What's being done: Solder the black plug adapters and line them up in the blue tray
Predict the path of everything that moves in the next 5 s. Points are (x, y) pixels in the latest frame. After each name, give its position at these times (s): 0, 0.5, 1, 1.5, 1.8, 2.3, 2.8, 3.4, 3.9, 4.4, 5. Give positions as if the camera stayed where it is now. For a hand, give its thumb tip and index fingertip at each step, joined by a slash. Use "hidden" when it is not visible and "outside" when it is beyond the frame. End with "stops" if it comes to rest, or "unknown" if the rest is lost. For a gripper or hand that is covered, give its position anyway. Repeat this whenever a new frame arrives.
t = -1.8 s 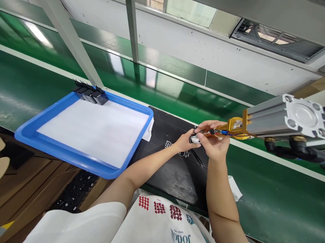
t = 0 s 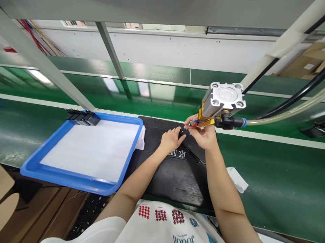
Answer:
pneumatic dispensing tool with silver cylinder and gold nozzle: (216, 107) (216, 107) (213, 106) (218, 104) (220, 104) (215, 105) (213, 105) (213, 102) (225, 101) (226, 100) (223, 99)
black plug adapter: (182, 133) (172, 129) (170, 118) (100, 121) (93, 118) (98, 121) stops
black plug adapter: hidden (180, 112) (180, 112) (180, 112) (180, 112) (180, 112) (175, 124) (174, 127) (181, 131) stops
left hand: (184, 136)/(179, 129) (175, 127)/(173, 125) (168, 109)/(169, 109) (107, 121)/(103, 115) (102, 116)/(90, 108) (168, 114)/(157, 100) (176, 130)/(173, 109) (177, 132)/(175, 121) (184, 136)/(184, 128) stops
right hand: (188, 128)/(190, 122) (188, 126)/(192, 120) (190, 125)/(191, 122) (188, 123)/(195, 122) (189, 123)/(193, 121) (192, 124)/(192, 122) (192, 124)/(191, 123) (188, 125)/(190, 119) (180, 129)/(188, 122) (184, 123)/(187, 121) (176, 124)/(185, 122)

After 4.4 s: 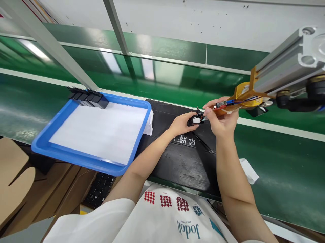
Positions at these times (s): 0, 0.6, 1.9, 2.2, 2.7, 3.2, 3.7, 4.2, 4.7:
pneumatic dispensing tool with silver cylinder and gold nozzle: (277, 78) (278, 74) (269, 80) (264, 82) (252, 82) (245, 81) (248, 80) (252, 80) (252, 80)
black plug adapter: (196, 119) (194, 119) (190, 113) (190, 113) (190, 115) (189, 116) (188, 119) (189, 121) (165, 103)
left hand: (196, 126)/(198, 115) (195, 125)/(196, 115) (193, 118)/(188, 111) (191, 118)/(190, 111) (192, 119)/(194, 113) (192, 120)/(193, 114) (190, 121)/(190, 115) (189, 125)/(190, 117) (167, 106)/(162, 93)
right hand: (205, 109)/(208, 106) (196, 109)/(206, 107) (203, 112)/(206, 108) (205, 110)/(208, 104) (206, 107)/(205, 107) (206, 108)/(204, 104) (206, 107)/(206, 107) (208, 106)/(207, 107) (212, 107)/(210, 109)

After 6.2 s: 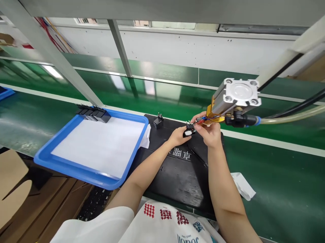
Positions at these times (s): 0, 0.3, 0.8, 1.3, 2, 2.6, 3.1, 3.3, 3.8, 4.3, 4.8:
pneumatic dispensing tool with silver cylinder and gold nozzle: (227, 103) (238, 100) (241, 101) (238, 103) (234, 103) (230, 103) (225, 101) (222, 103) (215, 103) (215, 102) (219, 102)
black plug adapter: (158, 122) (158, 122) (158, 122) (158, 122) (158, 122) (158, 122) (158, 122) (158, 122) (158, 122) (158, 120) (147, 126)
black plug adapter: (189, 131) (189, 132) (189, 131) (188, 131) (189, 132) (179, 127) (184, 127) (184, 129) (185, 129) (168, 124) (160, 132)
left hand: (191, 136)/(191, 130) (192, 138)/(193, 131) (192, 138)/(193, 130) (192, 137)/(193, 127) (197, 136)/(196, 127) (185, 131)/(184, 128) (184, 129)/(188, 125) (185, 132)/(184, 128) (182, 134)/(181, 125) (167, 124)/(163, 116) (139, 113)/(149, 112)
right hand: (195, 125)/(197, 119) (188, 127)/(197, 119) (192, 122)/(197, 118) (184, 125)/(194, 122) (183, 124)/(190, 122) (189, 125)/(194, 121) (190, 125)/(192, 121) (192, 124)/(193, 121) (193, 124)/(190, 122) (193, 123)/(192, 123) (195, 122)/(196, 122)

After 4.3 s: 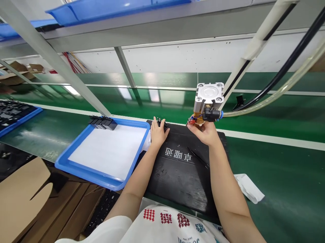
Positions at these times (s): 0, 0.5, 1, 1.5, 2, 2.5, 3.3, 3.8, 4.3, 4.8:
pneumatic dispensing tool with silver cylinder and gold nozzle: (205, 104) (209, 104) (211, 103) (214, 104) (214, 102) (230, 103) (227, 104) (216, 106) (216, 102) (207, 102)
black plug adapter: (158, 124) (146, 130) (116, 125) (110, 124) (115, 125) stops
black plug adapter: (166, 128) (154, 132) (122, 125) (117, 125) (118, 125) stops
black plug adapter: (239, 103) (239, 103) (239, 103) (239, 103) (239, 103) (239, 103) (239, 103) (198, 96) (183, 133) (173, 131)
left hand: (167, 128)/(164, 120) (139, 118)/(149, 118) (127, 125)/(121, 117) (122, 127)/(107, 120) (124, 126)/(106, 128) unknown
right hand: (186, 125)/(187, 124) (188, 124)/(191, 124) (189, 124)/(192, 123) (190, 124)/(194, 123) (190, 123)/(193, 123) (211, 121)/(209, 122) (211, 121)/(209, 121) (209, 121)/(206, 122) (199, 122)/(198, 124) (184, 126)/(188, 126)

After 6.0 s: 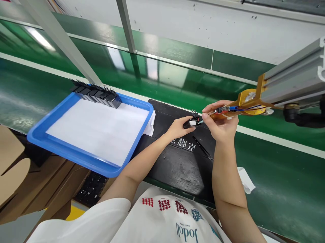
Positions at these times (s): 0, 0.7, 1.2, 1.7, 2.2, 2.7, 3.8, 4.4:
pneumatic dispensing tool with silver cylinder and gold nozzle: (284, 84) (290, 94) (292, 94) (292, 84) (312, 96) outside stops
black plug adapter: (194, 122) (193, 125) (192, 125) (190, 116) (198, 117) (209, 123) (207, 124) (210, 125)
left hand: (194, 128)/(196, 118) (203, 131)/(202, 121) (200, 129)/(200, 117) (193, 122)/(191, 112) (198, 126)/(195, 115) (200, 134)/(203, 121) (197, 133)/(202, 122) (201, 135)/(204, 124)
right hand: (202, 113)/(211, 107) (195, 118)/(206, 113) (197, 121)/(205, 114) (212, 113)/(217, 108) (227, 129)/(264, 119) (197, 134)/(200, 127) (200, 135)/(200, 130) (213, 129)/(214, 121)

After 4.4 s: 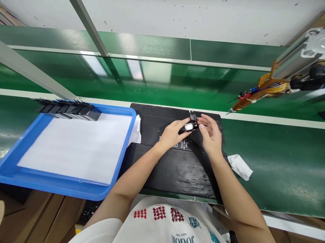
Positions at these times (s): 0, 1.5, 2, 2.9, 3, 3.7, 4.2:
black plug adapter: (191, 124) (197, 133) (193, 129) stops
left hand: (190, 131)/(191, 119) (187, 132)/(199, 122) (183, 126)/(191, 119) (184, 128)/(193, 123) (184, 128)/(193, 123) (186, 129)/(195, 123) (186, 129)/(195, 123)
right hand: (199, 124)/(200, 115) (197, 125)/(200, 121) (195, 127)/(196, 122) (195, 132)/(196, 128) (196, 132)/(197, 127) (199, 130)/(199, 124) (198, 130)/(199, 124)

